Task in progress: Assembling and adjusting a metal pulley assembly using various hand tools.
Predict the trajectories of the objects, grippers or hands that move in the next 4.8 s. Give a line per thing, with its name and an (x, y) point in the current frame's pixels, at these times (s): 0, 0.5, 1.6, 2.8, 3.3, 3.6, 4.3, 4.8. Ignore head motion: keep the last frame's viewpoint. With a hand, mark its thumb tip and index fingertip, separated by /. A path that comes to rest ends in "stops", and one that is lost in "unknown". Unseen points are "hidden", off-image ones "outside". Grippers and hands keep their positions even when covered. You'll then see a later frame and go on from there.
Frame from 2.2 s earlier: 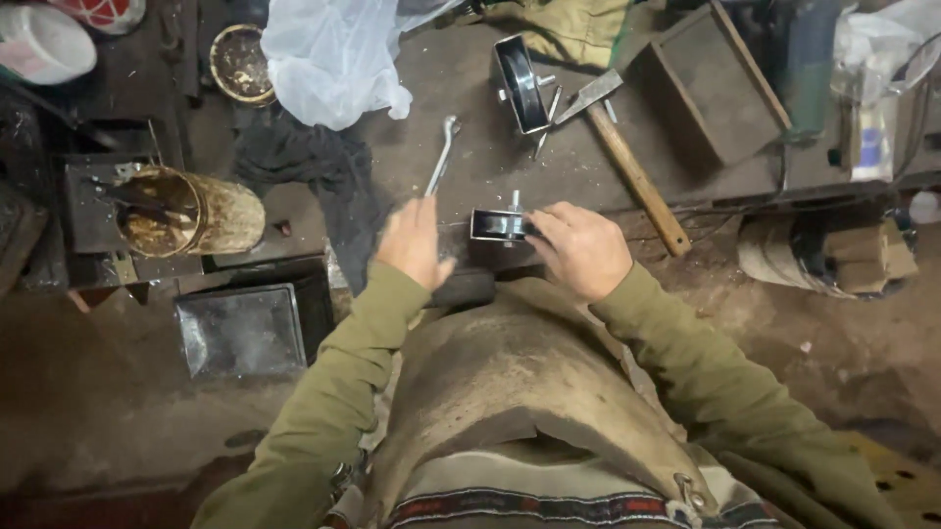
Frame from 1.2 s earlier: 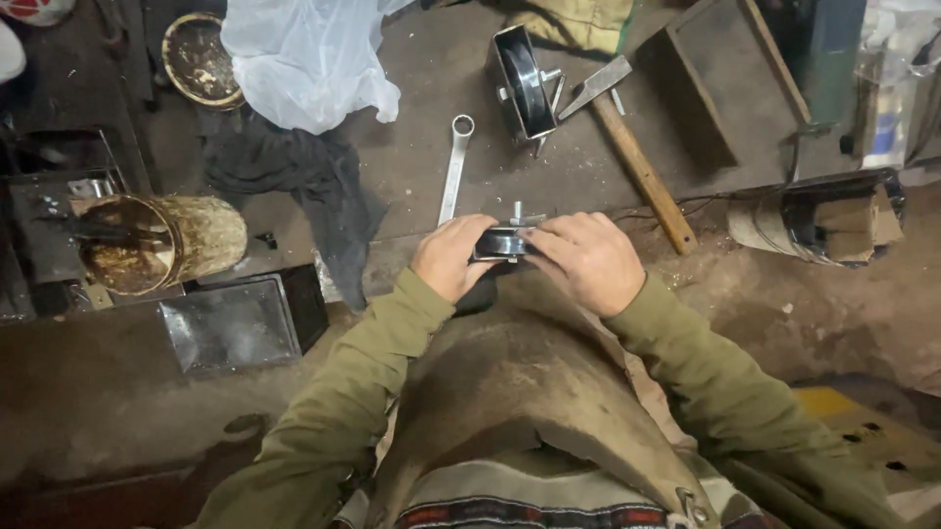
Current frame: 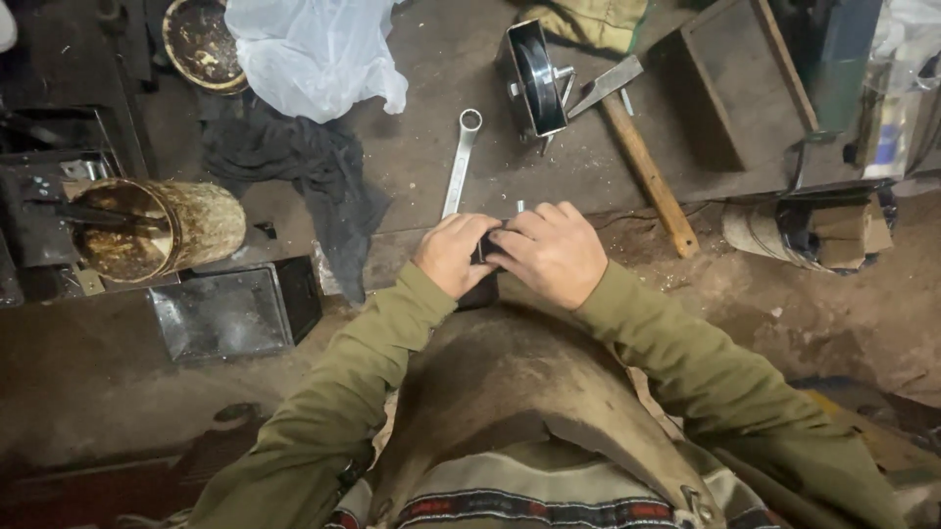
metal pulley wheel in bracket: (494, 245) (524, 243) (518, 243) stops
right hand: (498, 259)/(498, 240) (576, 268)/(584, 234) (546, 255)/(551, 231) (543, 270)/(542, 249) (545, 269)/(544, 246) (545, 265)/(546, 243) stops

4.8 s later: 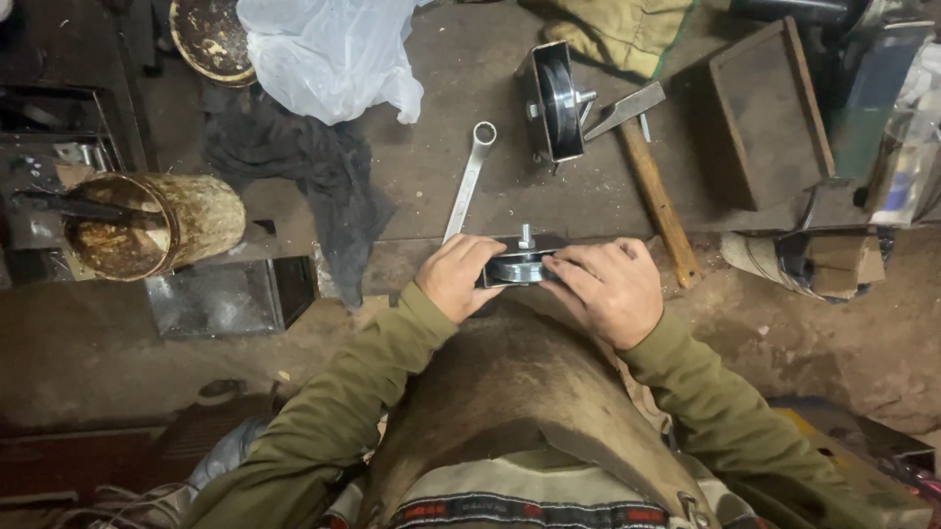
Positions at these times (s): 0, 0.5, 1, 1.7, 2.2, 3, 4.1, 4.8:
metal pulley wheel in bracket: (522, 267) (520, 268) (529, 268) (531, 271) (530, 270) (531, 271) (544, 263) (542, 263)
silver combination wrench: (468, 182) (468, 182) (468, 182) (468, 182) (468, 182) (468, 182) (402, 244) (424, 327)
left hand: (501, 288)/(500, 247) (501, 286)/(499, 249) (501, 285)/(498, 250) (506, 284)/(500, 252) (504, 283)/(498, 252) (505, 286)/(501, 252) (444, 272)/(443, 272) (476, 298)/(471, 293)
right hand: (547, 281)/(550, 260) (539, 282)/(543, 263) (635, 284)/(645, 268) (562, 303)/(566, 252) (564, 299)/(577, 238) (567, 294)/(571, 251) (556, 307)/(571, 234) (542, 322)/(530, 229)

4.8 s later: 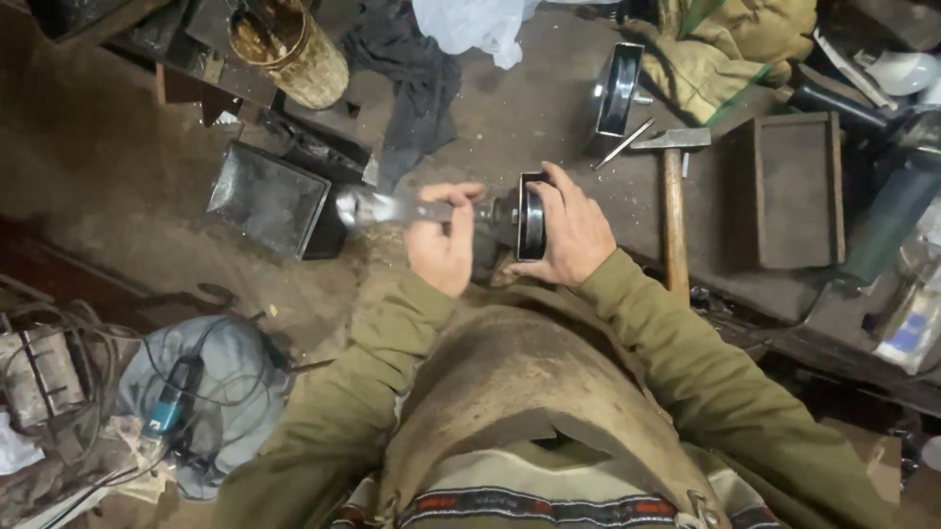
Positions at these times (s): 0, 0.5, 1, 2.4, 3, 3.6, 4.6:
metal pulley wheel in bracket: (532, 217) (536, 221) (534, 213) (540, 260) (531, 265) (532, 266) (557, 250)
silver combination wrench: (412, 210) (473, 286) (486, 301) (470, 309) (461, 314) (496, 289) (506, 283)
left hand: (465, 208)/(463, 202) (510, 255)/(507, 253) (515, 276)/(513, 265) (498, 357)/(491, 373) (478, 362)/(479, 352) (502, 316)/(489, 318) (496, 310)/(485, 314)
right hand: (512, 275)/(534, 180) (517, 270)/(541, 173) (512, 259)/(549, 167) (563, 282)/(535, 238) (565, 283)/(514, 225) (567, 291)/(515, 221) (583, 254)/(543, 202)

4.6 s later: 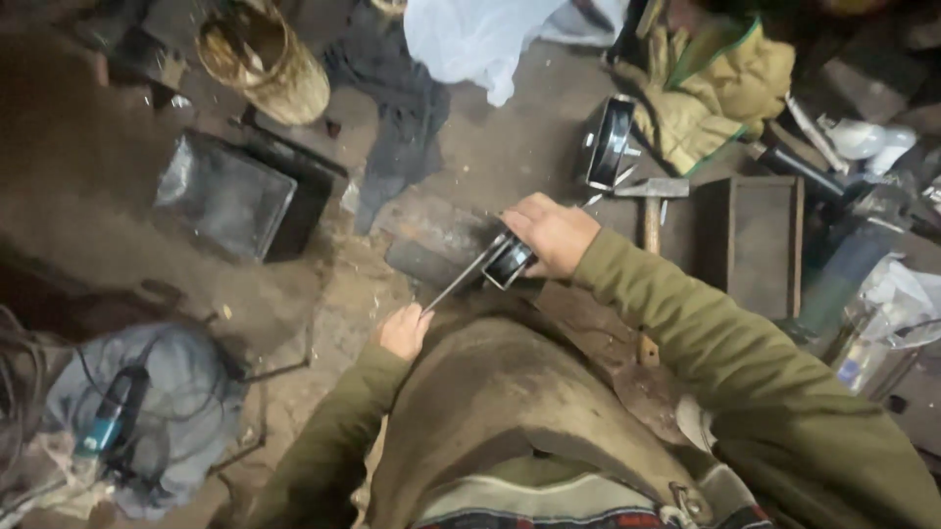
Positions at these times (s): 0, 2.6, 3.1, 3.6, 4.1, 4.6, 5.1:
metal pulley wheel in bracket: (512, 259) (574, 156) stops
silver combination wrench: (454, 285) (493, 102) stops
dark adjustable wrench: hidden hidden (513, 235) (487, 238) (474, 231) stops

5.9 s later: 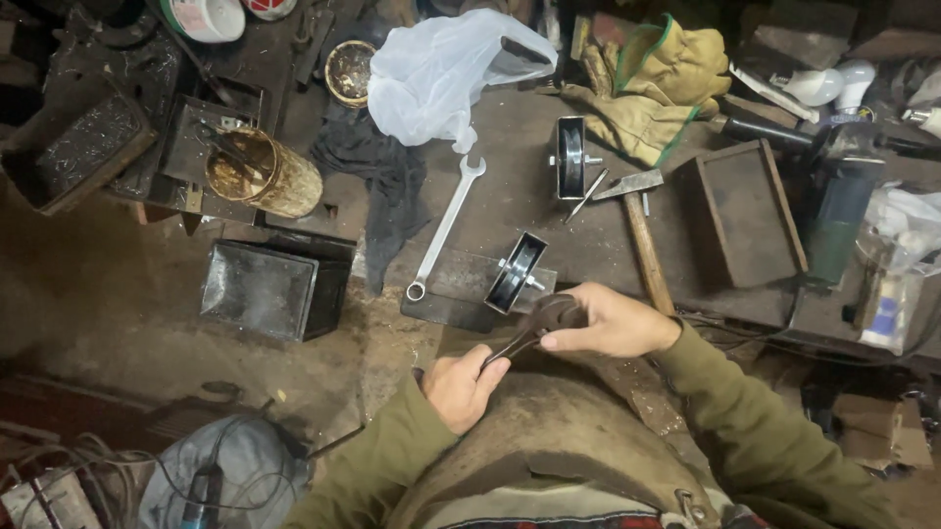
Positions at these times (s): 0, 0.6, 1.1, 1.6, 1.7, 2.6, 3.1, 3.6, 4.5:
metal pulley wheel in bracket: (516, 273) (516, 273) (516, 273) (516, 273) (516, 273) (516, 273) (516, 273) (516, 273) (461, 318)
dark adjustable wrench: (520, 339) (515, 337) (507, 334) (509, 332) (506, 333) (500, 325) (512, 337) (497, 352) (472, 341)
left hand: (503, 364)/(490, 367) (499, 363)/(493, 365) (495, 359)/(488, 365) (496, 360)/(488, 366) (495, 360)/(486, 367) (492, 356)/(485, 365) (499, 361)/(497, 354) (476, 383)/(484, 365) (452, 336)/(455, 243)
right hand: (542, 350)/(529, 328) (537, 349)/(518, 326) (528, 331)/(518, 306) (525, 334)/(518, 316) (530, 329)/(523, 320) (521, 322)/(511, 317) (529, 329)/(526, 316) (485, 369)/(468, 354) (470, 363)/(478, 351)

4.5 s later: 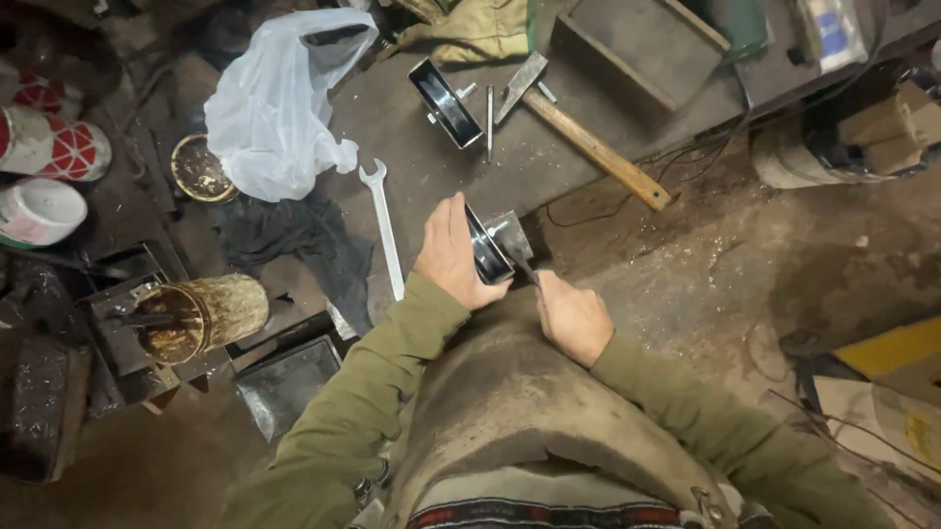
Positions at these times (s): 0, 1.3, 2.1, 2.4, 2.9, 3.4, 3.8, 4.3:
right hand: (538, 295)/(540, 281) (550, 264)/(556, 279) (539, 267)/(533, 277) (545, 259)/(524, 253) (548, 265)/(530, 267) (547, 263)/(539, 269) (537, 261)/(543, 269) (523, 272)/(529, 258)

